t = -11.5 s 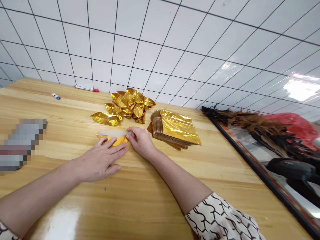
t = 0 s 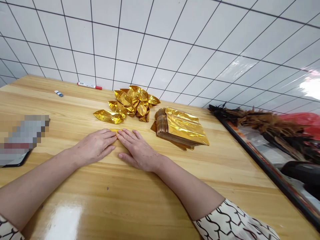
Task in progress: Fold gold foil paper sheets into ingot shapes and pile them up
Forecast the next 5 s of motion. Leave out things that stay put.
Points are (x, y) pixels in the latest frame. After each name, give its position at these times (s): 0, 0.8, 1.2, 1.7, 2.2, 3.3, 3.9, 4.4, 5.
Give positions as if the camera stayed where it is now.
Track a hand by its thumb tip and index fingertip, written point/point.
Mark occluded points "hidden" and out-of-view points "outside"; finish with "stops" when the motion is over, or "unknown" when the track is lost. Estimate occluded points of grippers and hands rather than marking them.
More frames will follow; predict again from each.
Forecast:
folded gold foil sheet: (117, 133) (118, 134) (117, 135) (118, 135) (119, 135) (119, 136) (121, 138) (119, 139) (123, 139)
left hand: (115, 144)/(117, 143) (117, 154)/(117, 136) (109, 138)/(107, 140) (106, 136)/(104, 142) (109, 139)/(107, 139) (106, 130)/(110, 128) (116, 147)/(119, 139) (115, 147)/(121, 139) (117, 148)/(122, 139)
right hand: (116, 154)/(114, 136) (119, 150)/(118, 133) (127, 142)/(124, 139) (130, 139)/(126, 141) (132, 139)/(128, 142) (130, 133)/(132, 138) (127, 137)/(123, 131) (118, 149)/(115, 133) (123, 143)/(120, 133)

